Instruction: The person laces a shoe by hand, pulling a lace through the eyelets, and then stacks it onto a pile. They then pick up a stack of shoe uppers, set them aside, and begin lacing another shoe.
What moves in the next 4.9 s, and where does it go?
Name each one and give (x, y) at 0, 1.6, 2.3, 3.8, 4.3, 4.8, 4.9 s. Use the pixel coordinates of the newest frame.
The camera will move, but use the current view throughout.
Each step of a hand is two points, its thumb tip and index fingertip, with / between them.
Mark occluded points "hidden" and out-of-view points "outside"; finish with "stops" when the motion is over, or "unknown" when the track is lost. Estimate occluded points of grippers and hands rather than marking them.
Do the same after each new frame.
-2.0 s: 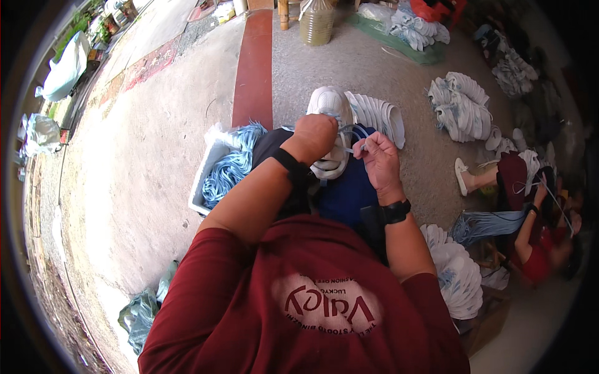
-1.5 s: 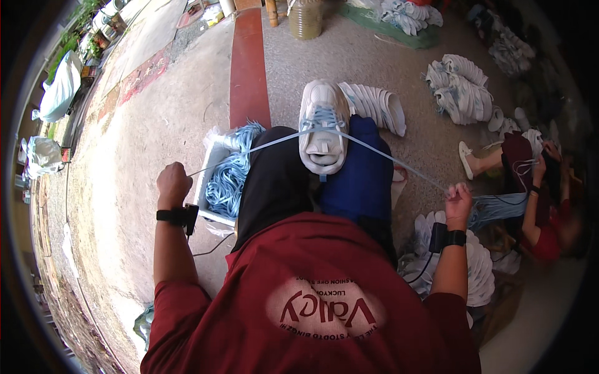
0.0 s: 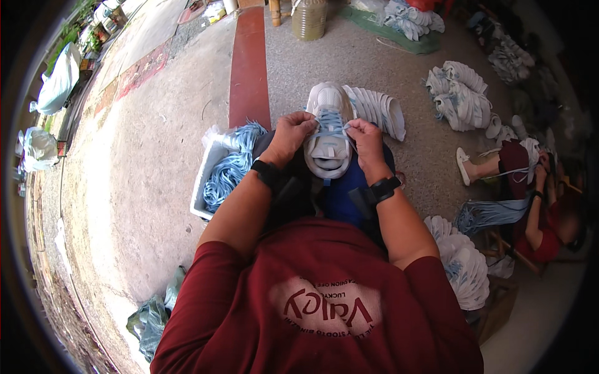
left hand: (315, 120)/(318, 123) (237, 144)/(236, 143) (193, 201)/(192, 202) (304, 133)/(302, 136) (307, 132)/(304, 137) stops
right hand: (346, 128)/(344, 126) (435, 173)/(436, 174) (438, 221)/(437, 222) (342, 128)/(348, 135) (352, 135)/(351, 136) (356, 133)/(354, 129) (356, 133)/(352, 130)

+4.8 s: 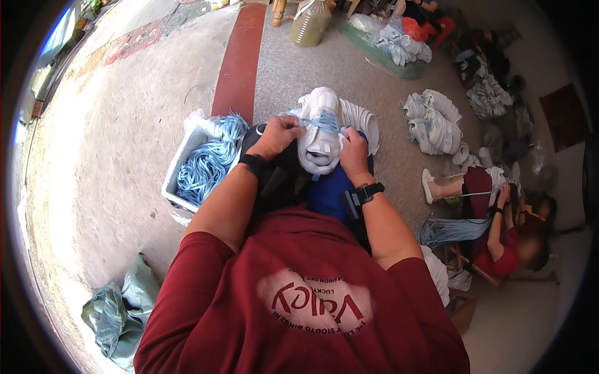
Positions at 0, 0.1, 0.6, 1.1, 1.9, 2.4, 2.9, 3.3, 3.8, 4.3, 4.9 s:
left hand: (303, 131)/(299, 133) (303, 130)/(299, 133) (309, 126)/(306, 130) (311, 131)/(304, 131) (300, 131)/(298, 128) (325, 139)/(316, 137) (208, 135)/(206, 138) (206, 146)/(204, 149) (216, 153)/(212, 153) (326, 149)/(320, 153) (322, 145)/(321, 150)
right hand: (344, 138)/(342, 133) (344, 138)/(341, 134) (318, 143)/(318, 143) (324, 136)/(319, 130) (311, 131)/(311, 132) (346, 154)/(344, 162) (393, 173)/(393, 176) (393, 186)/(394, 182) (404, 177)/(405, 179) (334, 138)/(339, 142) (334, 131)/(335, 137)

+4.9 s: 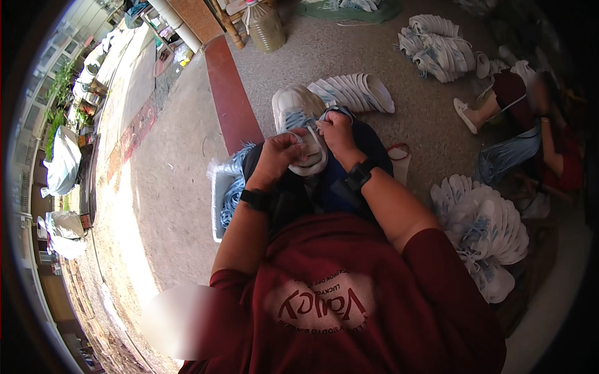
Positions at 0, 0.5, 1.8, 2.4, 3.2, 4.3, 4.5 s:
white sneaker upper: (299, 129) (300, 128) (303, 126) (305, 123) (306, 127) (309, 118) (311, 119)
left hand: (302, 146)/(304, 151) (302, 137)/(301, 140) (283, 137)/(280, 136) (291, 136)/(289, 136) (289, 145)/(274, 132) (282, 146)/(282, 134) (281, 144)/(279, 134)
right hand: (316, 122)/(321, 126) (313, 132)/(319, 135) (300, 147)/(296, 142) (304, 145)/(298, 136) (322, 176)/(320, 176) (316, 159)/(310, 141) (317, 153)/(305, 135)

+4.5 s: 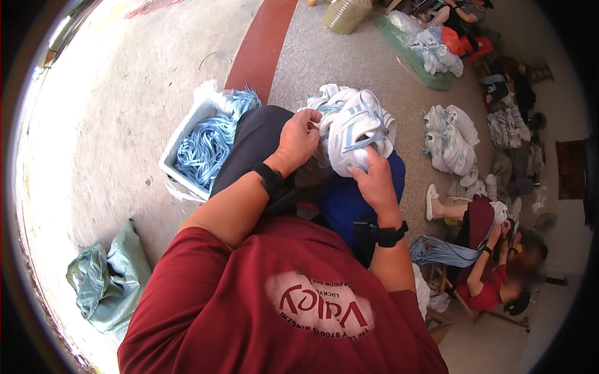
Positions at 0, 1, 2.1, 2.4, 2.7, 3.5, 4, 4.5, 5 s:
white sneaker upper: (354, 131) (346, 129) (401, 227) (355, 246) (363, 245) hidden hidden hidden hidden
light blue shoelace: (356, 120) (352, 125) (406, 234) (355, 252) hidden hidden hidden hidden hidden
nested stack of white shoe uppers: hidden hidden (342, 128) (342, 128) (342, 128) (333, 123) (328, 124) (331, 128) (328, 129)
left hand: (313, 130)/(318, 119) (305, 118)/(307, 125) (310, 124)/(311, 117) (301, 127)/(302, 122) (311, 121)/(308, 118) (312, 115)/(312, 108) (318, 111)/(318, 106) (316, 114)/(313, 102) (316, 113)/(296, 104)
right hand: (349, 169)/(352, 146) (315, 162)/(325, 146) (382, 237)/(386, 233) (333, 259)/(334, 254) (342, 255)/(347, 245) (341, 128)/(357, 127) (328, 123)/(348, 126) (331, 128)/(334, 130) (329, 133)/(324, 127)

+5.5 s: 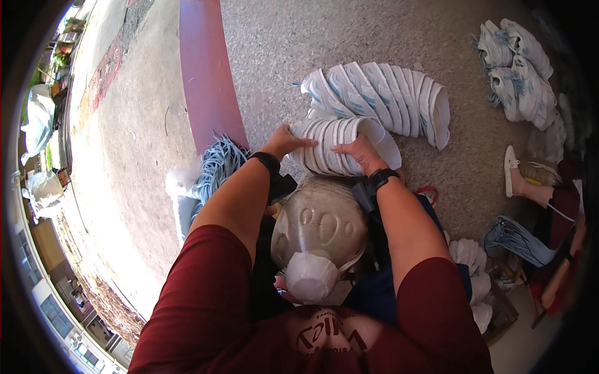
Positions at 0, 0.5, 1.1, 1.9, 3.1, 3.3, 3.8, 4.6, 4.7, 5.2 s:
nested stack of white shoe uppers: (343, 146) (352, 147) (462, 144) outside (283, 346) (277, 311) (147, 323) (159, 314) (172, 309) (267, 279)
white tie strap: hidden hidden (379, 143) hidden hidden hidden (255, 307) hidden hidden outside
left hand: (314, 143)/(290, 129) (323, 137)/(306, 130) (317, 115)/(306, 98) outside (253, 370)/(255, 313) (228, 347)/(229, 303) (142, 356)/(134, 334) (172, 351)/(140, 314) (182, 347)/(154, 311) (250, 321)/(234, 295)
right hand: (332, 148)/(334, 132) (331, 151)/(336, 134) (477, 169)/(469, 117) outside outside/(280, 360) outside/(336, 363) (272, 335)/(267, 303) unknown

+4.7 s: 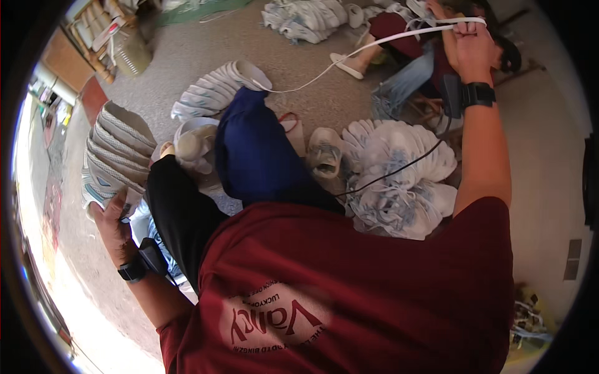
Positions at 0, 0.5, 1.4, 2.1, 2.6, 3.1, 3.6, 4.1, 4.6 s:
nested stack of white shoe uppers: (118, 157) (164, 132) (190, 147) (196, 141) (197, 148) (192, 141) stops
white tie strap: (388, 38) (511, 301) (511, 301) (511, 301) hidden hidden hidden hidden hidden
light blue shoelace: hidden hidden hidden hidden hidden hidden (163, 220) (151, 214) (167, 198)
left hand: (119, 194)/(108, 180) (161, 162)/(151, 154) (218, 184)/(212, 156) (188, 148)/(175, 134) (171, 160)/(172, 153) (169, 244)/(165, 240) (172, 221)/(169, 219) (151, 224)/(152, 224) (131, 236)/(135, 240)
right hand: (472, 19)/(475, 32) (442, 163)/(443, 161) (215, 156)/(214, 129) (200, 164)/(204, 127) (226, 147)/(220, 125) (265, 111)/(259, 106) (265, 112)/(259, 107) (172, 157)/(159, 147) (215, 162)/(218, 166)

